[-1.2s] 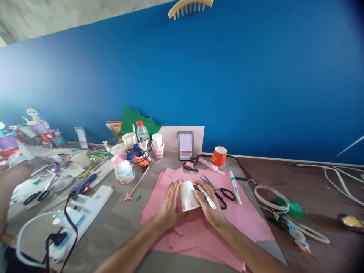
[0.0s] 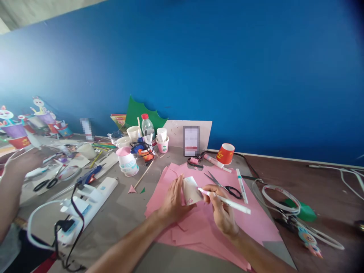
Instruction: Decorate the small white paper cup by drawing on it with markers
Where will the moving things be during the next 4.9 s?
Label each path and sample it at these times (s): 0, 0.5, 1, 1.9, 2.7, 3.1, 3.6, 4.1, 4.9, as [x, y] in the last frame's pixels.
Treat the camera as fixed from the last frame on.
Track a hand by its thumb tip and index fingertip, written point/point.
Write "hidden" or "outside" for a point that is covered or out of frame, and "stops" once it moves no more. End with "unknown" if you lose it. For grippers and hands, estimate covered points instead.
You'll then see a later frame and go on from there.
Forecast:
white marker with pink tip: [225, 201] [225, 195] [220, 200] [221, 198] [221, 197] [221, 195] [223, 192] stops
right hand: [212, 192]/[203, 191] [214, 186]/[205, 194] [209, 192]/[202, 201] [208, 191]/[203, 200] [209, 189]/[204, 200] [207, 188]/[204, 199] [211, 184]/[206, 196] stops

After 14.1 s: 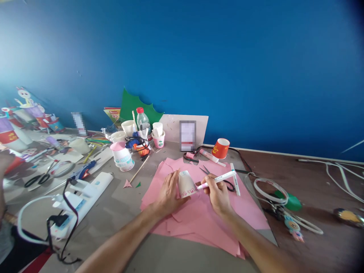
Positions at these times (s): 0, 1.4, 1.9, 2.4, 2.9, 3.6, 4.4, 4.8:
white marker with pink tip: [216, 180] [215, 180] [221, 178] [209, 184] [205, 185] [216, 180] [213, 184] [215, 179]
left hand: [188, 196]/[179, 170] [188, 195]/[178, 171] [187, 191]/[175, 170] [185, 189]/[174, 170] [186, 193]/[176, 170] [183, 190]/[178, 169] stops
right hand: [204, 176]/[205, 188] [203, 177]/[204, 189] [211, 169]/[203, 170] [198, 177]/[195, 170] [192, 181]/[192, 172] [205, 176]/[199, 184] [198, 182]/[196, 192] [202, 176]/[200, 187]

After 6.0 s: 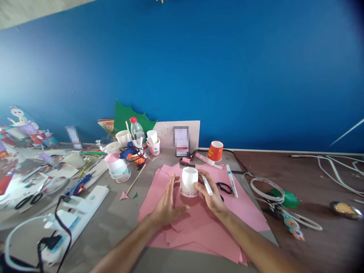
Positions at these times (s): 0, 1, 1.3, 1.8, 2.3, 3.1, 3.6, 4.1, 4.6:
small white paper cup: [189, 182] [173, 183] [155, 175] [152, 175] stops
white marker with pink tip: [206, 184] [206, 190] [192, 196] [183, 221] [190, 212] [194, 195] [194, 206] [201, 198] [211, 198]
pink paper sheet: [203, 215] [203, 215] [203, 215] [203, 215] [203, 215] [203, 215] [220, 210] [219, 239] [210, 257]
left hand: [188, 208]/[173, 174] [174, 185]/[170, 177] [161, 176]/[152, 169] [156, 179]/[146, 166] [167, 186]/[171, 176] [176, 192]/[180, 189] [176, 196]/[184, 195] [186, 212]/[187, 217] [184, 205]/[191, 203]
right hand: [194, 183]/[196, 173] [195, 184]/[194, 176] [187, 197]/[183, 184] [176, 233]/[169, 206] [183, 213]/[177, 204] [191, 197]/[186, 185] [192, 213]/[183, 197] [198, 203]/[190, 187] [204, 199]/[196, 188]

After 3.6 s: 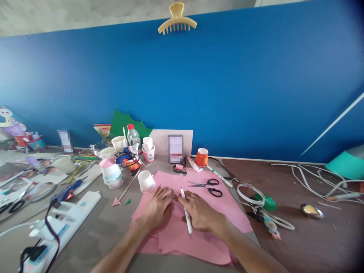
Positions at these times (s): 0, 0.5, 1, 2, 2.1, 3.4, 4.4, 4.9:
white marker with pink tip: [187, 212] [193, 203] [203, 203] [208, 179] [198, 177] [174, 174] [173, 187] [174, 187]
black-handled scissors: [208, 187] [208, 187] [208, 187] [208, 187] [180, 180] [168, 170] [172, 170] [172, 170]
pink paper sheet: [208, 210] [206, 236] [200, 246] [200, 235] [190, 228] stops
left hand: [170, 202]/[177, 201] [178, 218]/[180, 222] [177, 211]/[183, 209] [174, 209]/[180, 207] [176, 210]/[180, 208] [175, 209]/[179, 208] [166, 194]/[168, 199] [167, 194]/[168, 199]
right hand: [184, 219]/[176, 202] [190, 209]/[183, 193] [196, 204]/[189, 193] [205, 183]/[200, 172] [195, 179]/[192, 170] [181, 174]/[178, 167] [206, 172]/[200, 163] [204, 174]/[200, 172]

